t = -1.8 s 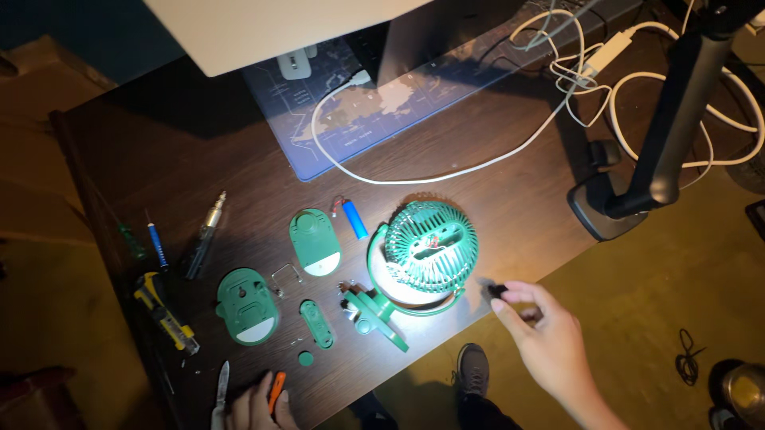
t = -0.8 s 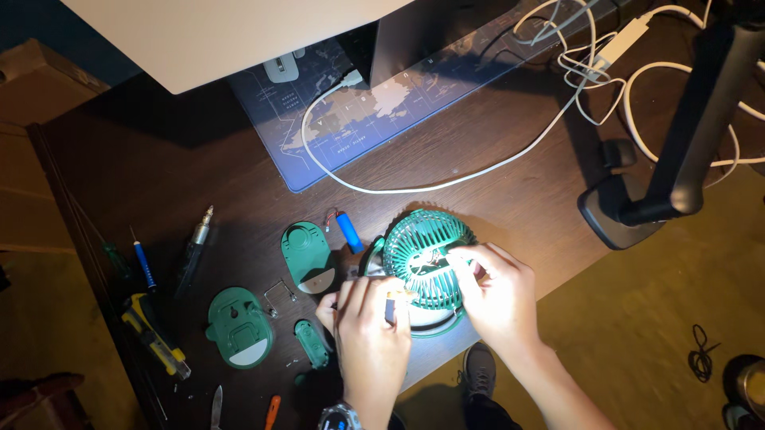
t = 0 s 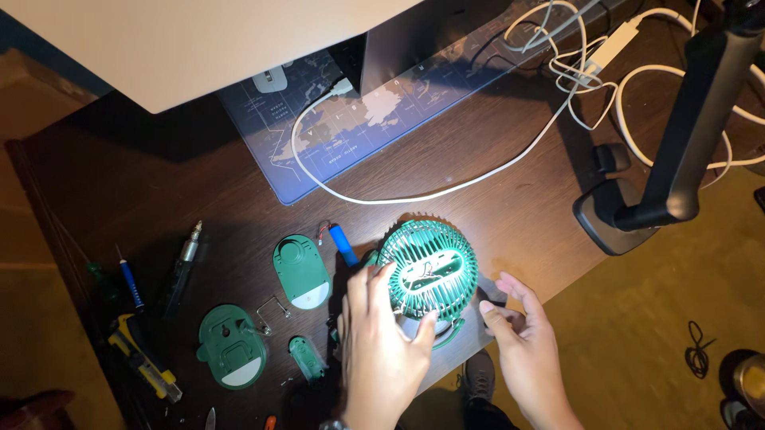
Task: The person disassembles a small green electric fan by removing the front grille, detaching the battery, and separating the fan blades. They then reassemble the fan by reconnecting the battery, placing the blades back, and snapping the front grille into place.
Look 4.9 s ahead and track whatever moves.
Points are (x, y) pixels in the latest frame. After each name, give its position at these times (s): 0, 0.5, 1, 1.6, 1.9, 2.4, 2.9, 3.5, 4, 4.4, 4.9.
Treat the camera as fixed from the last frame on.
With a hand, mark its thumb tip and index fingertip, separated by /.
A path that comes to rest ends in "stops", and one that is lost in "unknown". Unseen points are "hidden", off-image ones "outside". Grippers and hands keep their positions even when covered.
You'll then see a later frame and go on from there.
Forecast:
green fan rear housing: (428, 269) (438, 243) (437, 251) (435, 280) (472, 245) (483, 228) (440, 259) (438, 260) (442, 256) (436, 253) (433, 252)
round fan front grille: hidden hidden (473, 249) (471, 289) (502, 253) (510, 239) (476, 268) (481, 268) (482, 264) (475, 262) (471, 258)
green fan stand with curved bracket: hidden hidden (427, 334) (396, 357) (368, 315) (382, 304) (360, 329) (362, 336) (356, 337) (351, 331) (345, 329)
folding pocket knife: (210, 420) (210, 420) (210, 420) (210, 420) (210, 420) outside (230, 411) (453, 349) (454, 354) (449, 343) (452, 330)
small green circuit board: (430, 270) (422, 262) (423, 255) (423, 247) (424, 244) (431, 225) hidden hidden hidden hidden hidden
left hand: (433, 319)/(387, 260) (451, 302)/(390, 225) (429, 313)/(396, 218) (421, 316)/(424, 234) (437, 366)/(416, 327) outside (275, 412)/(246, 393) (456, 376)/(447, 315) (457, 389)/(456, 321) (446, 386)/(446, 313) (455, 363)/(447, 333)
right hand: (485, 308)/(496, 278) (499, 274)/(490, 241) (477, 301)/(479, 268) (469, 346)/(476, 221) (490, 307)/(498, 203) (496, 283)/(502, 194) (461, 324)/(490, 211) (468, 325)/(489, 211) (469, 314)/(486, 210) (454, 322)/(492, 202) (447, 318)/(488, 203)

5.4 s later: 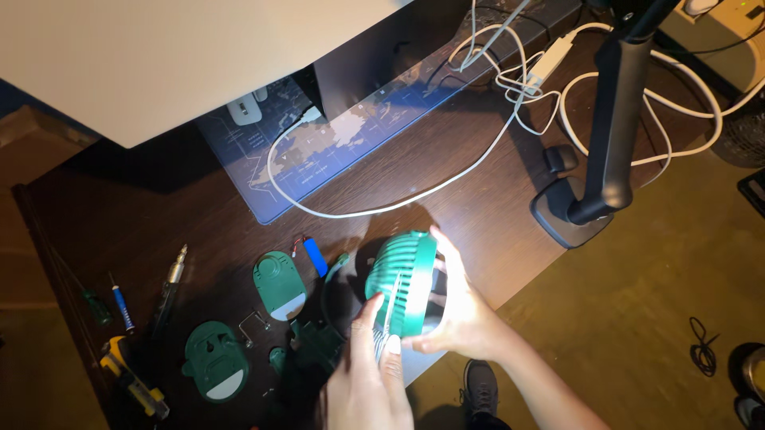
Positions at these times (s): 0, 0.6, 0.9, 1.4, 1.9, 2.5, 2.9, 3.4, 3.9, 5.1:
round fan front grille: (422, 284) (418, 300) (415, 299) (418, 300) (418, 300) (435, 289) (432, 289) (430, 290) stops
folding pocket knife: (386, 328) (394, 333) (393, 329) (400, 328) (398, 330) (398, 363) (390, 361) stops
left hand: (392, 338)/(377, 284) (401, 344)/(394, 286) (399, 350)/(390, 291) (399, 357)/(383, 285) (395, 349)/(390, 291) (415, 390)/(409, 331) (415, 392)/(412, 329) (402, 395)/(403, 330) (403, 393)/(400, 326) (404, 362)/(392, 337)
right hand: (408, 344)/(439, 230) (398, 361)/(428, 247) (399, 359)/(424, 246) (387, 353)/(419, 249) (388, 350)/(421, 247) (409, 345)/(442, 235) (409, 345)/(438, 235) (406, 347)/(438, 236) (409, 343)/(433, 236) (400, 345)/(439, 240)

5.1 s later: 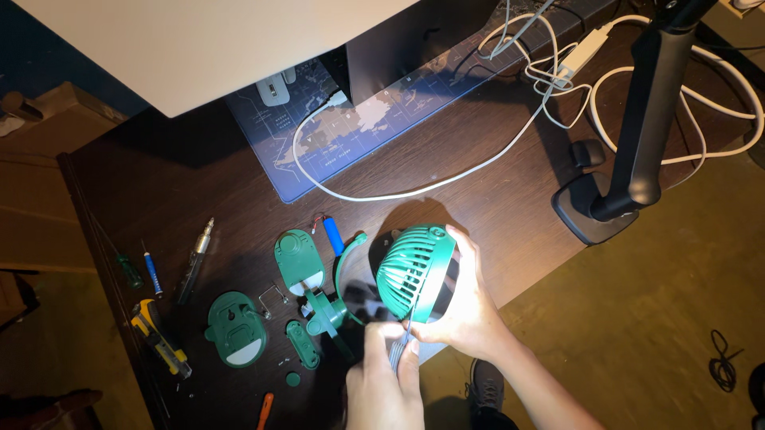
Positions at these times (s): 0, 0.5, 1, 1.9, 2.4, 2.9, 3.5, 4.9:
green fan rear housing: (411, 271) (413, 271) (410, 273) (403, 273) (402, 263) (419, 253) (430, 249) (426, 247)
round fan front grille: (436, 278) (436, 278) (433, 279) (429, 283) (427, 283) (443, 256) stops
folding pocket knife: (400, 343) (405, 342) (404, 332) (393, 333) (406, 273) (373, 330) (390, 341) (394, 345)
left hand: (412, 345)/(401, 321) (412, 369)/(397, 343) (413, 343)/(400, 314) (402, 337)/(396, 325) (399, 289)/(385, 291) (391, 330)/(370, 310) (404, 340)/(387, 316) (401, 350)/(386, 328)
right hand: (409, 328)/(452, 228) (410, 326)/(453, 227) (404, 335)/(448, 229) (400, 334)/(446, 231) (407, 332)/(440, 233) (422, 286)/(464, 214) (428, 260)/(451, 215) (436, 251)/(473, 221)

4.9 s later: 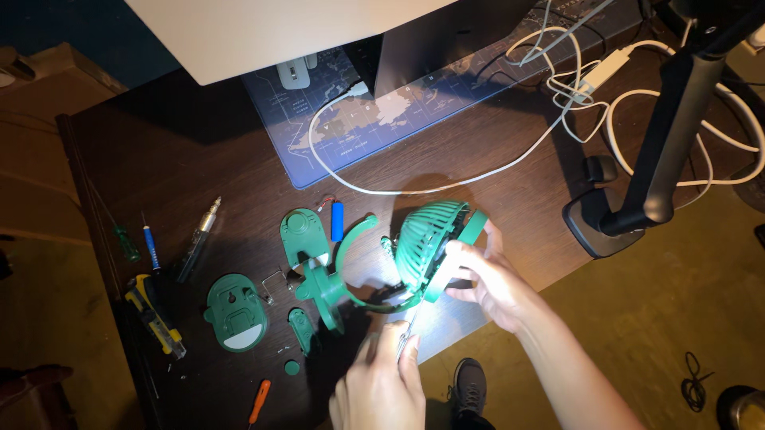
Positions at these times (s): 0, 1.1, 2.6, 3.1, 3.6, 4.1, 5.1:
green fan rear housing: (427, 245) (433, 229) (433, 229) (433, 229) (435, 231) (431, 248) (431, 258)
round fan front grille: (455, 257) (463, 262) (529, 241) (538, 234) (534, 227) (513, 210) (513, 210)
light green fan blades: hidden (431, 229) (431, 229) (431, 229) (434, 231) (430, 249) (432, 258)
green fan stand with curved bracket: (333, 287) (337, 268) (337, 268) (337, 268) (328, 249) (325, 271) (328, 277)
small green circuit board: hidden (406, 249) (406, 249) (406, 249) (418, 263) hidden hidden
right hand: (454, 245)/(487, 220) (495, 217)/(447, 240) (546, 234)/(566, 208) (529, 259)/(578, 210) (518, 276)/(564, 223) (516, 260)/(541, 232) (437, 299)/(488, 247)

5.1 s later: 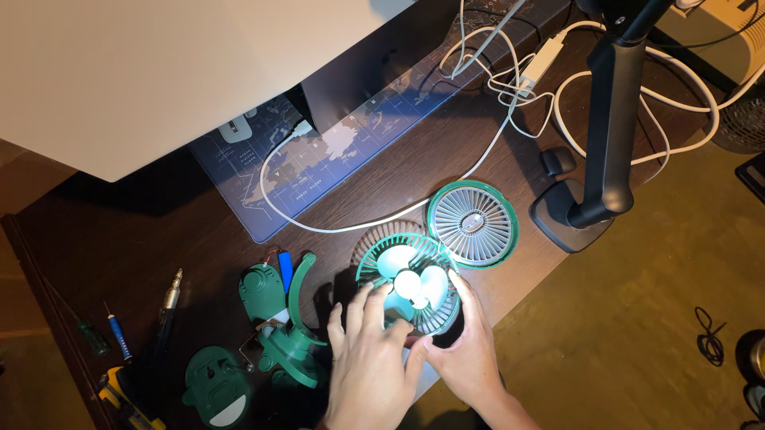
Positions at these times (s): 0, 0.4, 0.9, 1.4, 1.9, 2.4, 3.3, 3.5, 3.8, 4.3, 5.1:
green fan rear housing: (408, 283) (411, 282) (407, 285) (414, 277) (414, 277) (404, 288) (387, 298) (387, 298) (387, 298) (387, 298) (425, 293)
light green fan blades: (408, 284) (411, 282) (408, 283) (413, 275) (413, 275) (407, 291) (385, 298) (385, 298) (385, 298) (385, 298) (424, 292)
green fan stand with curved bracket: (296, 338) (301, 341) (301, 341) (301, 341) (301, 341) (301, 341) (301, 341) (301, 341) (301, 341) (305, 339) (383, 400)
metal clip spring: (252, 351) (252, 351) (252, 351) (252, 351) (252, 351) (252, 351) (252, 351) (252, 351) hidden hidden (261, 337)
small green circuit board: hidden hidden hidden (401, 323) (401, 323) (401, 323) (401, 323) (401, 323) (409, 311) (413, 311) (421, 309)
left hand: (428, 342)/(410, 320) (432, 335)/(408, 279) (412, 344)/(396, 307) (391, 401)/(379, 374) outside/(386, 403) (446, 339)/(406, 318) (353, 405)/(325, 388) (331, 395)/(286, 374) (328, 383)/(266, 336) (303, 358)/(276, 326) (304, 373)/(307, 351)
right hand: (411, 337)/(452, 272) (414, 332)/(464, 268) (410, 340)/(452, 273) (460, 352)/(493, 291) (545, 351)/(557, 307) (451, 309)/(429, 275) (432, 348)/(430, 327) (437, 353)/(444, 326) (431, 326)/(434, 313) (378, 303)/(374, 311) (453, 330)/(441, 340)

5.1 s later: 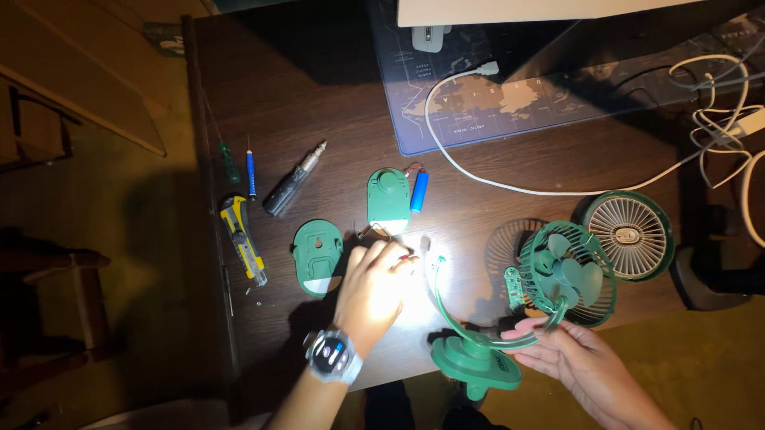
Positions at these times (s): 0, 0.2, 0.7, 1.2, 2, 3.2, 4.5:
light green fan blades: (569, 271) (573, 274) (578, 274) (584, 274) (569, 269) stops
green fan stand with curved bracket: (477, 348) (479, 349) (483, 344) (472, 334) (448, 308) (462, 302) (463, 303)
small green circuit board: (514, 288) (514, 288) (519, 296) (498, 273) (502, 266) hidden hidden
left hand: (399, 285)/(411, 267) (397, 253)/(412, 234) (515, 283)/(503, 270) (489, 263)/(489, 257) (365, 291)/(359, 279) (400, 281)/(392, 271) (421, 289)/(408, 277)
right hand: (545, 322)/(520, 326) (536, 326)/(515, 330) (548, 329)/(520, 328) (535, 328)/(509, 325) (510, 309)/(493, 305) (454, 272)/(458, 267) (432, 256)/(429, 247)

